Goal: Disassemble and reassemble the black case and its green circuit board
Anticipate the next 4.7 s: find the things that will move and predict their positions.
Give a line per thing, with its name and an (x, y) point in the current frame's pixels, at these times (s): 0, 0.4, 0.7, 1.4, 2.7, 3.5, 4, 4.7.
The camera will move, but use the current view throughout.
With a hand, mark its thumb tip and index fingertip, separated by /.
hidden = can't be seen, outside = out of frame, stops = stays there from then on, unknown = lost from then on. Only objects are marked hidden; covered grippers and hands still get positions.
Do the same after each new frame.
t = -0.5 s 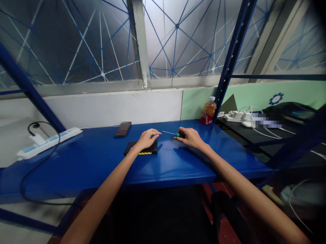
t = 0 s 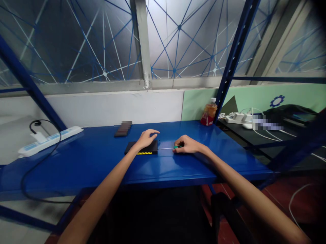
left hand: (156, 135)/(159, 134) (156, 135)/(160, 135) (157, 135)/(160, 136) (156, 140)/(156, 134) (154, 142)/(152, 138) stops

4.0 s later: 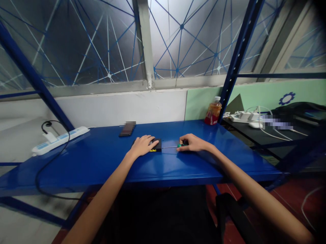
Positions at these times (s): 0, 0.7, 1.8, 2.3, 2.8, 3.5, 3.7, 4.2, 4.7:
green and black screwdriver: (179, 146) (179, 147) (178, 145) (178, 146) (179, 145) (179, 145) (180, 145) (181, 142) (184, 138)
left hand: (158, 141)/(156, 138) (158, 141)/(156, 139) (158, 141)/(155, 138) (158, 141)/(156, 138) (158, 141)/(156, 138) (157, 140)/(156, 137) (160, 143)/(162, 141) (163, 144)/(164, 146) (163, 138)/(163, 138)
right hand: (178, 150)/(183, 148) (178, 152)/(181, 147) (177, 150)/(184, 149) (177, 147)/(185, 149) (177, 147)/(183, 149) (179, 152)/(183, 146) (179, 150)/(184, 145) (179, 148)/(184, 144) (181, 142)/(187, 139)

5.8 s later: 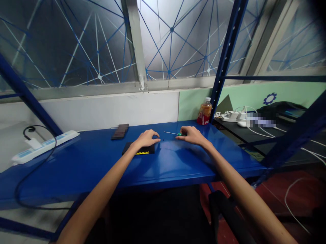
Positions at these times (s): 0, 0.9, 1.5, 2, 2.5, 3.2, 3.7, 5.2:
green and black screwdriver: (179, 134) (176, 138) (176, 139) (176, 139) (172, 141) stops
left hand: (160, 140)/(159, 138) (146, 147)/(147, 142) (144, 141)/(140, 141) (145, 140)/(145, 138) (146, 140)/(140, 141) (155, 138)/(153, 137) stops
right hand: (176, 137)/(183, 136) (175, 141)/(180, 139) (175, 141)/(180, 139) (174, 142)/(178, 140) (170, 142)/(179, 146) (170, 145)/(179, 149) (170, 144)/(178, 149) (170, 145)/(178, 146)

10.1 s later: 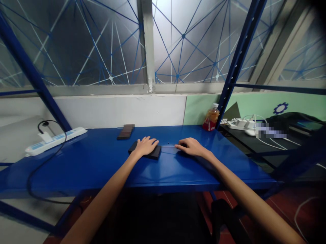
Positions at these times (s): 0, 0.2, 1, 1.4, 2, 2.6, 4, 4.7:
green and black screwdriver: (178, 146) (178, 146) (178, 146) (178, 147) (178, 147) (178, 147) (183, 138) (177, 153)
right hand: (175, 146)/(181, 150) (175, 149)/(182, 149) (176, 146)/(182, 150) (176, 152)/(180, 148) (176, 152)/(179, 148) (176, 152)/(182, 149) (181, 142)/(187, 141) (175, 155)/(184, 158)

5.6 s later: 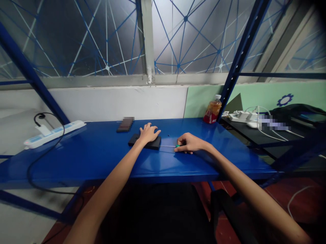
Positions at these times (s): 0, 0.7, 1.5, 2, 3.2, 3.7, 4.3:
right hand: (175, 151)/(183, 150) (174, 146)/(181, 149) stops

